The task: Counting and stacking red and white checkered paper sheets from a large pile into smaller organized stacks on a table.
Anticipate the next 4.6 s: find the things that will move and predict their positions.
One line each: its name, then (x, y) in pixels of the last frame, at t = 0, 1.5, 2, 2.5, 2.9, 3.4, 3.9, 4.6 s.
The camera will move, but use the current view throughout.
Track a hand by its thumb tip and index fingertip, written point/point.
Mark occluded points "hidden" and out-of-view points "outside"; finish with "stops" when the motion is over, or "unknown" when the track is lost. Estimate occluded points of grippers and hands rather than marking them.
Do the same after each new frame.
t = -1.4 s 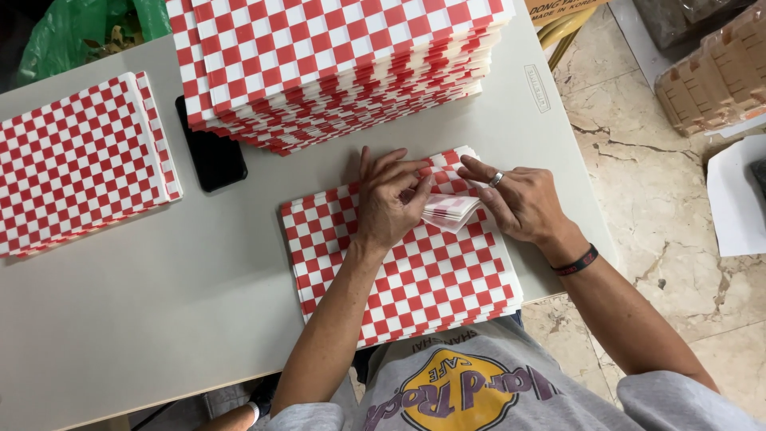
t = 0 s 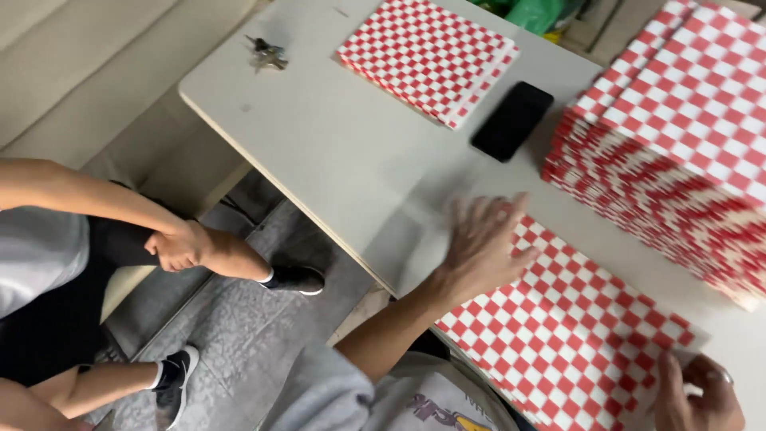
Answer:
thin batch of red and white checkered sheets: (563, 329) (581, 310) (557, 321) (552, 320) (553, 323) (561, 329) stops
left hand: (545, 260)/(534, 203) (504, 259)/(507, 253) (614, 301)/(665, 276) (619, 297)/(629, 298) (633, 303)/(628, 305) (643, 301)/(610, 305) (639, 301)/(607, 303) (645, 302)/(614, 310)
right hand: (669, 356)/(682, 361) (680, 353)/(659, 372) (653, 352)/(647, 358) (744, 363)/(693, 342) (735, 361)/(698, 338) (717, 357)/(698, 339) (707, 363)/(695, 327) (707, 367)/(695, 326)

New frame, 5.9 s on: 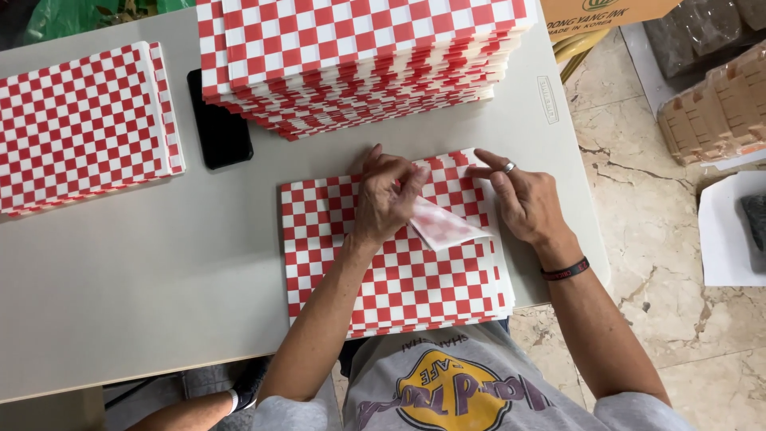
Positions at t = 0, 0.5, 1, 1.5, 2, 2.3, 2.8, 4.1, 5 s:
left hand: (430, 173)/(413, 194) (429, 174)/(411, 189) (429, 174)/(413, 190) (428, 172)/(415, 191) (430, 175)/(409, 192) (431, 174)/(412, 194) (433, 184)/(420, 179) (434, 199)/(435, 195) (426, 184)/(438, 166)
right hand: (499, 176)/(477, 149) (497, 176)/(477, 146) (496, 174)/(476, 145) (495, 175)/(474, 148) (500, 173)/(477, 146) (498, 179)/(474, 148) (460, 190)/(458, 177) (468, 186)/(475, 194) (482, 183)/(474, 167)

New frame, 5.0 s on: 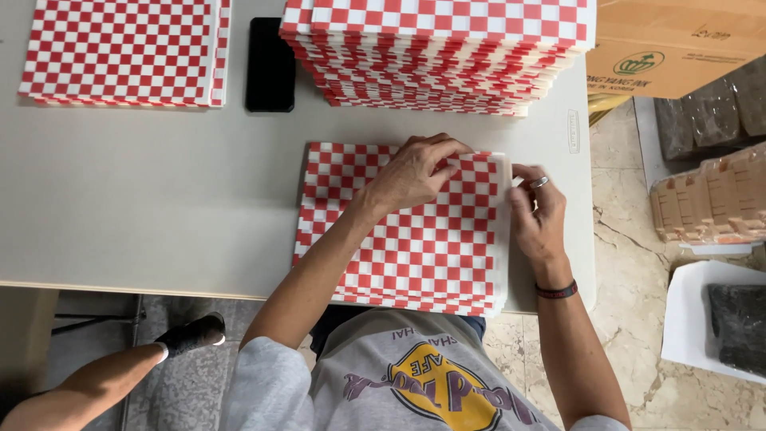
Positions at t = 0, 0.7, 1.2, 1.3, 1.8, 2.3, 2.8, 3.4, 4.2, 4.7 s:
thin batch of red and white checkered sheets: (405, 225) (401, 227) (424, 216) (448, 219) (436, 181) (408, 197) (409, 195) (486, 206) (593, 318) (564, 290)
left hand: (456, 171)/(473, 156) (337, 207)/(307, 172) (308, 214)/(322, 201) (309, 228)/(313, 209) (323, 183)/(328, 165) (325, 170)/(328, 171) (325, 170)/(330, 169) (359, 178)/(364, 149) (352, 192)/(354, 155) (432, 197)/(444, 149)
right hand: (510, 180)/(504, 166) (485, 192)/(481, 199) (557, 217)/(553, 207) (572, 232)/(568, 222) (544, 175)/(541, 184) (477, 170)/(482, 163) (479, 173)/(483, 163) (579, 195)/(579, 189) (660, 299)/(653, 291) (640, 318)/(636, 311)

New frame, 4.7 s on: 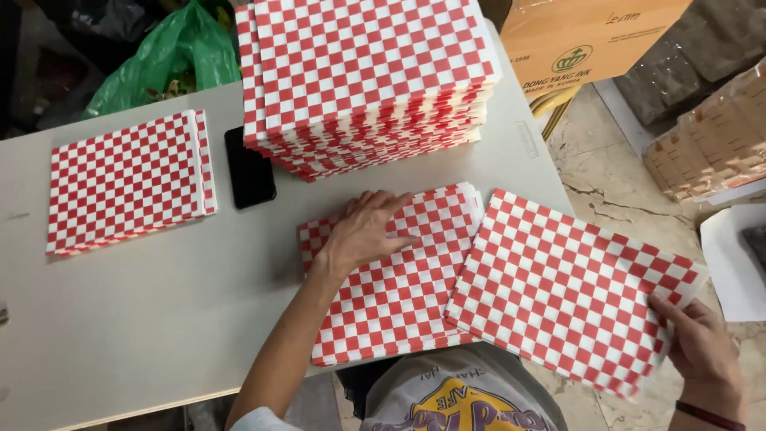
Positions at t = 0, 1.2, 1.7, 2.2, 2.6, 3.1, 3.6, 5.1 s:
thin batch of red and white checkered sheets: (572, 287) (383, 280) (410, 260) (429, 245) (413, 241) (402, 271) (417, 272) (403, 270)
left hand: (412, 240)/(409, 194) (315, 301)/(309, 279) (321, 279)/(263, 243) (315, 296)/(320, 271) (310, 305)/(316, 292) (360, 258)/(347, 223) (415, 224)/(415, 217) (430, 210)/(429, 214)

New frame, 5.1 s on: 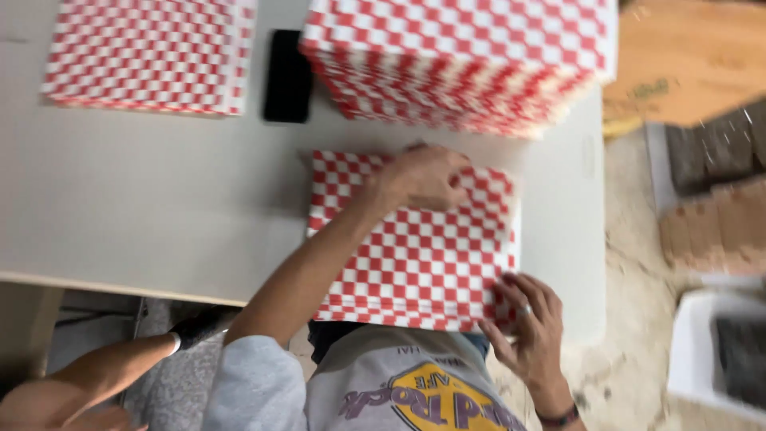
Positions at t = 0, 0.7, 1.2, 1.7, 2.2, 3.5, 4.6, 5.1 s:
thin batch of red and white checkered sheets: (413, 239) (420, 254) (305, 232) (195, 216) (191, 211) stops
thick stack of red and white checkered sheets: (413, 249) (413, 249) (413, 249) (413, 249) (413, 249) (449, 275) (475, 231) (482, 228)
left hand: (458, 191)/(454, 194) (456, 207)/(448, 208) (319, 160)/(343, 146) (222, 161)/(226, 148) (359, 253)/(323, 239) (379, 243)/(374, 232) (380, 235)/(384, 218) (385, 237)/(382, 215)
right hand: (479, 322)/(500, 284) (538, 268)/(548, 237) (400, 251)/(425, 274) (268, 220)/(287, 244) (512, 255)/(525, 256) (543, 345)/(510, 332) (540, 264)/(555, 241) (540, 263)/(567, 223)

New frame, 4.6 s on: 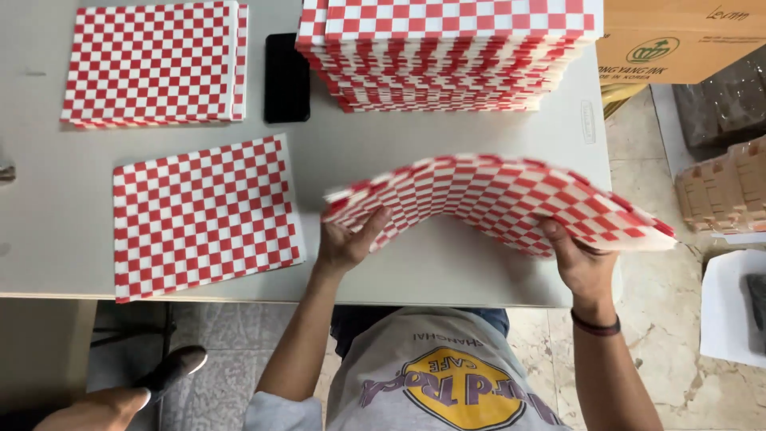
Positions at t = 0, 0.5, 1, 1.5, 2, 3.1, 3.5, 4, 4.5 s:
thin batch of red and white checkered sheets: (206, 218) (206, 218) (206, 218) (206, 218) (206, 218) (206, 218) (206, 218) (212, 218) (240, 238)
thick stack of red and white checkered sheets: (479, 201) (489, 198) (500, 188) (457, 216) (451, 214) (440, 219) stops
left hand: (386, 215)/(389, 198) (392, 217)/(387, 195) (401, 206)/(397, 192) (400, 217)/(390, 217) (375, 247)/(355, 208) (465, 171)/(470, 140) (291, 176)/(262, 154) (137, 275)/(113, 265) (155, 302)/(129, 294)
right hand: (547, 229)/(560, 204) (548, 230)/(572, 187) (534, 219)/(546, 189) (510, 218)/(511, 223) (520, 203)/(524, 212) (476, 307)/(483, 283) (433, 273)/(425, 243) (270, 151)/(260, 133) (270, 164)/(275, 158)

